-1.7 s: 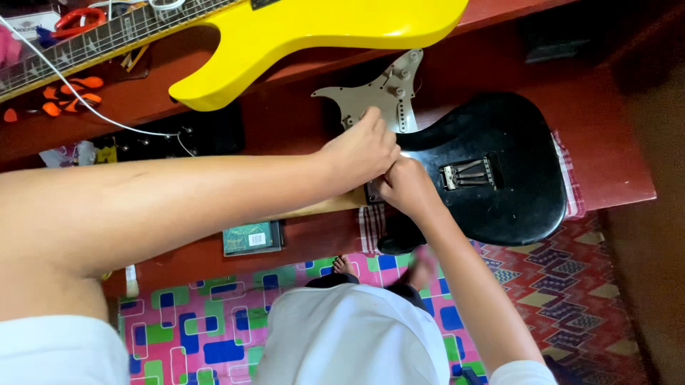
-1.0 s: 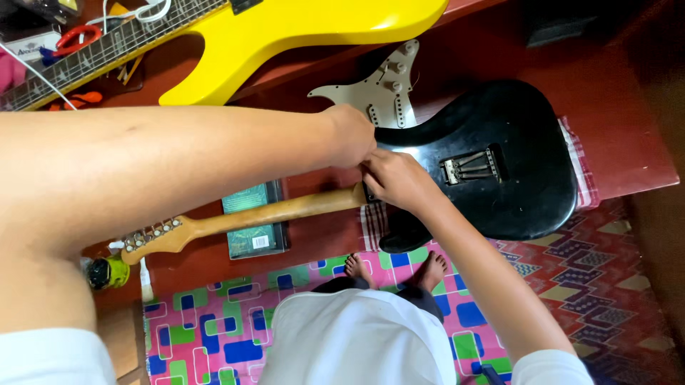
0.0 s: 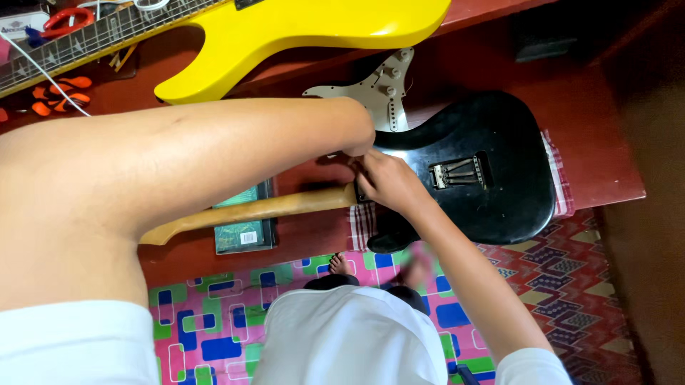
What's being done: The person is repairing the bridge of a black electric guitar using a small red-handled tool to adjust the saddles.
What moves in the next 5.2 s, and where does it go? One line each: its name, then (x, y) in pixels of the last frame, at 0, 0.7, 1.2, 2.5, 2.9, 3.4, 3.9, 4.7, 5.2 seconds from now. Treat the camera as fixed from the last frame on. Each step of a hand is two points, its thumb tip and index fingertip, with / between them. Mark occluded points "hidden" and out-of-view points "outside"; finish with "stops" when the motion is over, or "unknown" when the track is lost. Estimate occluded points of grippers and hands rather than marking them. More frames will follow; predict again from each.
small red-handled screwdriver: hidden (368, 155) (365, 153) (354, 158) (371, 167) (363, 171) (373, 170) (342, 168) (351, 172)
left hand: (362, 147)/(351, 144) (359, 155)/(374, 140) (359, 160)/(369, 143) (363, 163)/(355, 164) (366, 173)/(366, 170) (363, 180)/(366, 179) (338, 181)/(342, 176) (350, 173)/(353, 174) (359, 172)/(361, 162)
right hand: (360, 174)/(363, 171) (363, 174)/(367, 175) (356, 175)/(360, 167) (349, 148)/(376, 146) (378, 163)/(395, 169) (377, 168)/(397, 172) (373, 167)/(385, 172) (354, 165)/(371, 169) (356, 125)/(381, 149)

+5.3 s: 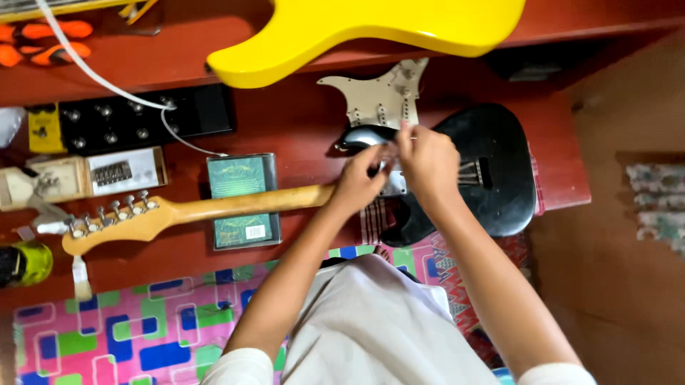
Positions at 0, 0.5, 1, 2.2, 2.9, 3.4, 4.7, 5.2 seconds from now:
small red-handled screwdriver: (385, 160) (403, 150) (401, 156) (405, 159) (384, 157) hidden (393, 153) (394, 149)
left hand: (394, 166)/(395, 148) (392, 156)/(396, 157) (403, 160)/(404, 164) (411, 167)/(410, 164) (391, 161)/(389, 160) (396, 158)/(403, 158) (400, 158)/(398, 160) (406, 155)/(405, 146)
right hand: (402, 128)/(409, 147) (392, 141)/(415, 135) (405, 147)/(417, 153) (416, 160)/(423, 148) (400, 155)/(404, 149) (401, 142)/(411, 162) (407, 152)/(417, 140) (407, 193)/(406, 169)

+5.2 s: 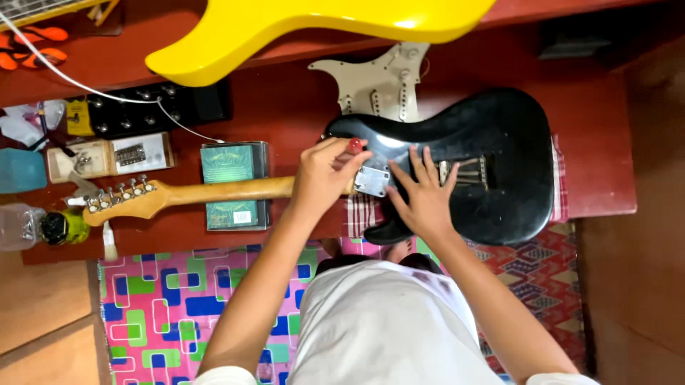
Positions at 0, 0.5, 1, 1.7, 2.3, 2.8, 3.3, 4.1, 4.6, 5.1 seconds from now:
small red-handled screwdriver: (354, 148) (356, 155) (357, 154) (366, 140) (365, 141) (365, 148) (363, 149) (353, 149) stops
left hand: (369, 155)/(367, 145) (367, 161)/(368, 152) (368, 163)/(367, 153) (368, 148)/(372, 134) (366, 149)/(370, 138) (367, 156)/(380, 140) (376, 152)/(372, 144) (366, 151)/(358, 143) (361, 154)/(364, 129) (369, 152)/(365, 142)
right hand: (389, 189)/(390, 164) (379, 193)/(375, 174) (355, 166)/(359, 153) (368, 158)/(363, 162) (367, 155)/(363, 162) (367, 162)/(363, 163) (365, 155)/(359, 133) (358, 154)/(352, 141) (358, 150)/(361, 149) (361, 154)/(358, 148)

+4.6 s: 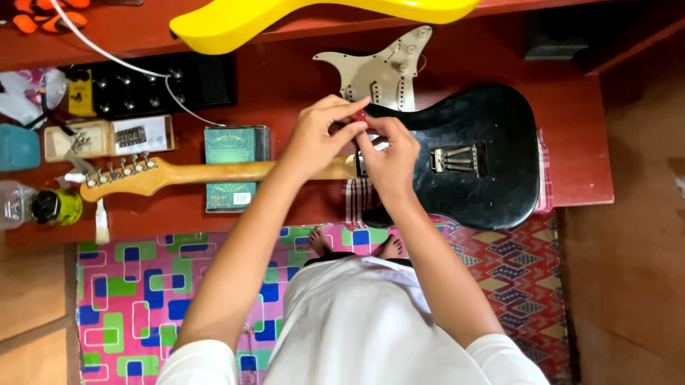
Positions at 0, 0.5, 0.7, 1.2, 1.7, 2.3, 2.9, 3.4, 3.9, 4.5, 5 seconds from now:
left hand: (364, 126)/(369, 101) (372, 125)/(369, 115) (370, 121)/(364, 115) (365, 131)/(368, 106) (371, 123)/(364, 115) (370, 128)/(373, 102) (375, 113)/(370, 104) (369, 124)/(375, 105) (368, 124)/(363, 111) (367, 119)/(373, 106) (373, 117)/(365, 111)

